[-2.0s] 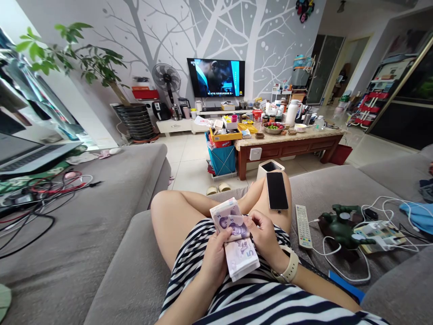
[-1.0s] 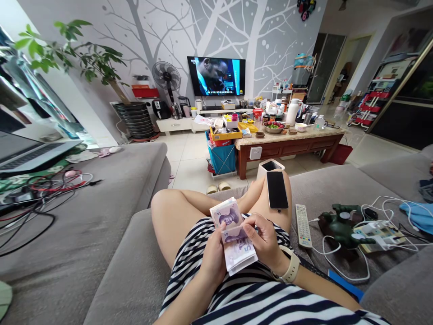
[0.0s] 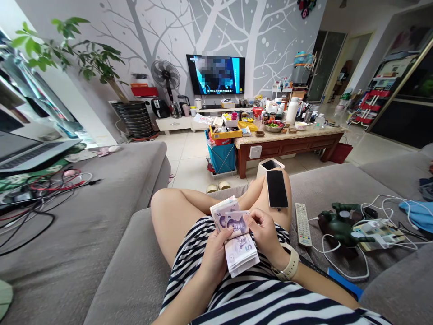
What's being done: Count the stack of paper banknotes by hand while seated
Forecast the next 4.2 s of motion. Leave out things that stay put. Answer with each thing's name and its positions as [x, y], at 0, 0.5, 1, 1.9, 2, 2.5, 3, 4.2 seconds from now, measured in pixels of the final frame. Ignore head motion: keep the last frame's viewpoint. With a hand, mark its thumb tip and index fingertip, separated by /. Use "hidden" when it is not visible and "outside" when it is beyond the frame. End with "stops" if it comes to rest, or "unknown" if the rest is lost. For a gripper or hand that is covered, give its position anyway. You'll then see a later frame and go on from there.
left hand: [236, 227]/[236, 221] [229, 221]/[236, 218] [232, 223]/[236, 221] stops
right hand: [244, 215]/[250, 227] [245, 221]/[247, 230] [243, 223]/[240, 227] [246, 225]/[246, 237] [244, 222]/[248, 231] [246, 215]/[249, 226] [246, 221]/[247, 232] [248, 218]/[251, 229]

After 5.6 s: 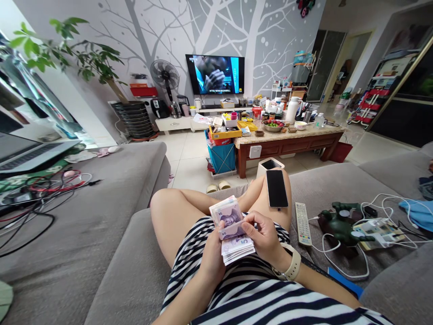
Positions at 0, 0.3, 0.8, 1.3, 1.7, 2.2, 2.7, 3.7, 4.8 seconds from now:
left hand: [227, 220]/[236, 221] [227, 218]/[237, 217] [226, 221]/[237, 223] [227, 220]/[239, 222] [232, 223]/[239, 224] [233, 223]/[239, 226] [232, 223]/[238, 223] [232, 221]/[237, 224] [236, 226]/[238, 224]
right hand: [242, 224]/[242, 230] [242, 224]/[239, 228] [240, 227]/[243, 233] [242, 226]/[242, 235] [244, 220]/[249, 229] [245, 216]/[250, 227] [245, 221]/[246, 232] [245, 222]/[243, 227] [244, 216]/[250, 226]

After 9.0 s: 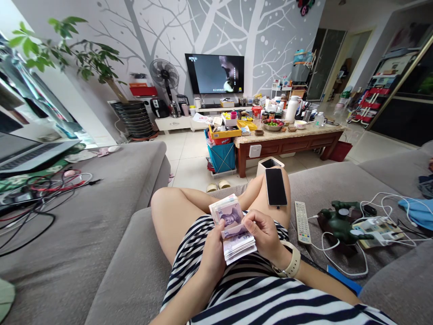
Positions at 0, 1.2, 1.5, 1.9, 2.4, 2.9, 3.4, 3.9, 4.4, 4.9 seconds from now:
left hand: [226, 217]/[239, 219] [234, 224]/[238, 227] [234, 223]/[239, 221] [228, 218]/[236, 218] [231, 221]/[240, 227] [234, 226]/[241, 225] [233, 224]/[238, 226] [232, 222]/[239, 222] [231, 223]/[238, 225] [230, 223]/[236, 226]
right hand: [246, 221]/[245, 232] [242, 214]/[249, 224] [242, 215]/[248, 224] [241, 218]/[245, 226] [242, 218]/[244, 225] [239, 220]/[241, 227] [241, 222]/[241, 228] [242, 227]/[242, 236] [242, 225]/[241, 232] [239, 229]/[236, 227]

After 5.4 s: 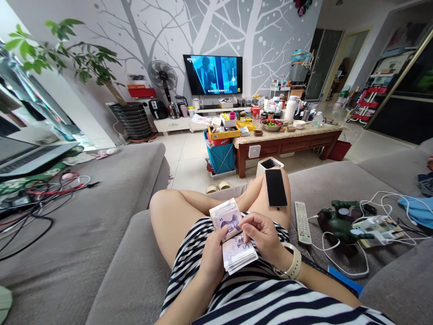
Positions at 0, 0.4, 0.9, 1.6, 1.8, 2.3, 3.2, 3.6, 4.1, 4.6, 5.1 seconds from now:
right hand: [242, 225]/[239, 229] [240, 217]/[247, 223] [241, 215]/[248, 224] [239, 223]/[240, 227] [240, 222]/[240, 227] [241, 222]/[241, 229] [239, 222]/[248, 226] [242, 216]/[248, 226] [241, 220]/[241, 228] stops

